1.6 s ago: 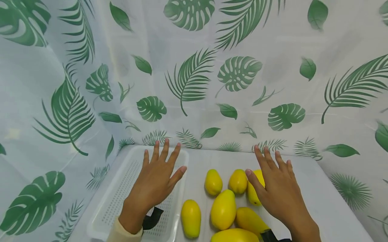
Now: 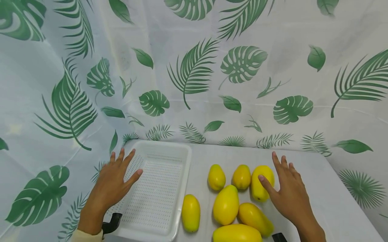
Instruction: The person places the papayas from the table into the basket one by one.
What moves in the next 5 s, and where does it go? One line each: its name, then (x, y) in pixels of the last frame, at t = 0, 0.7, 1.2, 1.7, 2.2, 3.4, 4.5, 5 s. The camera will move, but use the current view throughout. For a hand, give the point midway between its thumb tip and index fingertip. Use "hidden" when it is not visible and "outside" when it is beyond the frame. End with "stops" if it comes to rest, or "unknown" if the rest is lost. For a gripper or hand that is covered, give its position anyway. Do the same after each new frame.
white plastic basket: (150, 188) (150, 188) (150, 188) (150, 188) (150, 188) (160, 191) (165, 192) (165, 191)
left hand: (145, 160) (138, 167) (133, 172) (131, 174) (131, 176) (135, 182) (140, 178) (140, 177)
right hand: (272, 165) (273, 164) (273, 166) (271, 169) (266, 172) (263, 174) stops

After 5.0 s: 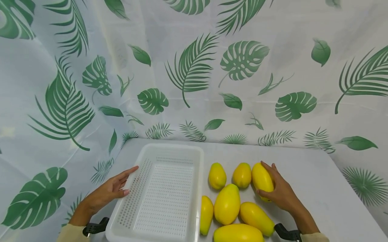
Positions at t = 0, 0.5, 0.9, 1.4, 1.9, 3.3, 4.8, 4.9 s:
plump yellow papaya: (263, 182) (264, 180) (265, 180) (267, 176) (262, 169) (225, 169) (194, 179) (192, 180)
right hand: (264, 175) (264, 172) (267, 172) (269, 168) (264, 162) (227, 166) (196, 178) (195, 179)

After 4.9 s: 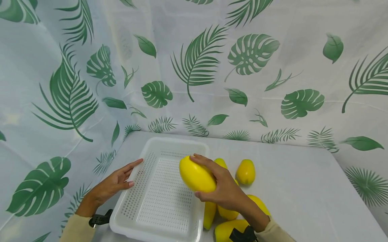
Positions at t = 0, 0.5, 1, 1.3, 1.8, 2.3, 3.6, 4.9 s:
plump yellow papaya: (198, 175) (189, 180) (180, 185) (176, 188) (172, 192) (171, 196) (171, 215) (171, 215)
right hand: (200, 174) (190, 178) (181, 184) (177, 187) (173, 192) (172, 195) (188, 185) (221, 185)

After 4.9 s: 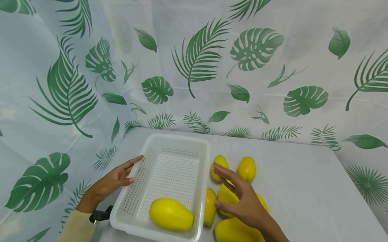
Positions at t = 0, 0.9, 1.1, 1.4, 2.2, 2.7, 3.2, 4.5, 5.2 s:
long yellow papaya: (239, 231) (239, 231) (239, 231) (239, 231) (239, 231) (239, 231) (240, 231) (244, 228) (248, 221)
right hand: (222, 183) (237, 199) (239, 203) (240, 208) (247, 214) (249, 219) (244, 225) (248, 221) (254, 214)

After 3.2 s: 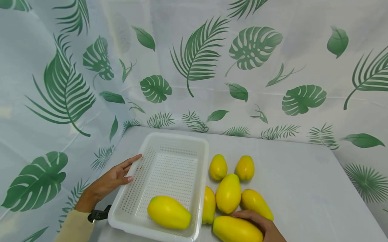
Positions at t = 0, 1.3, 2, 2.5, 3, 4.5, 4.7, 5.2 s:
long yellow papaya: (238, 230) (243, 226) (247, 219) (242, 213) (237, 207) (211, 192) (207, 190) (203, 191)
right hand: (242, 224) (247, 219) (252, 213) (247, 208) (242, 203) (217, 189) (214, 187) (209, 188)

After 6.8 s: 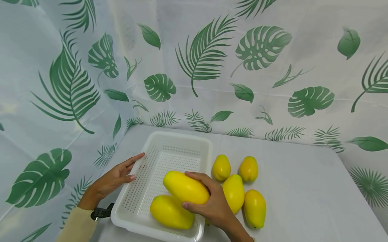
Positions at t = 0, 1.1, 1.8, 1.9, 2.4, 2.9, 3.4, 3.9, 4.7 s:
long yellow papaya: (186, 188) (173, 174) stops
right hand: (191, 186) (189, 187) (211, 183) (216, 183) (234, 182) (246, 185) (255, 187) (259, 190) (253, 194)

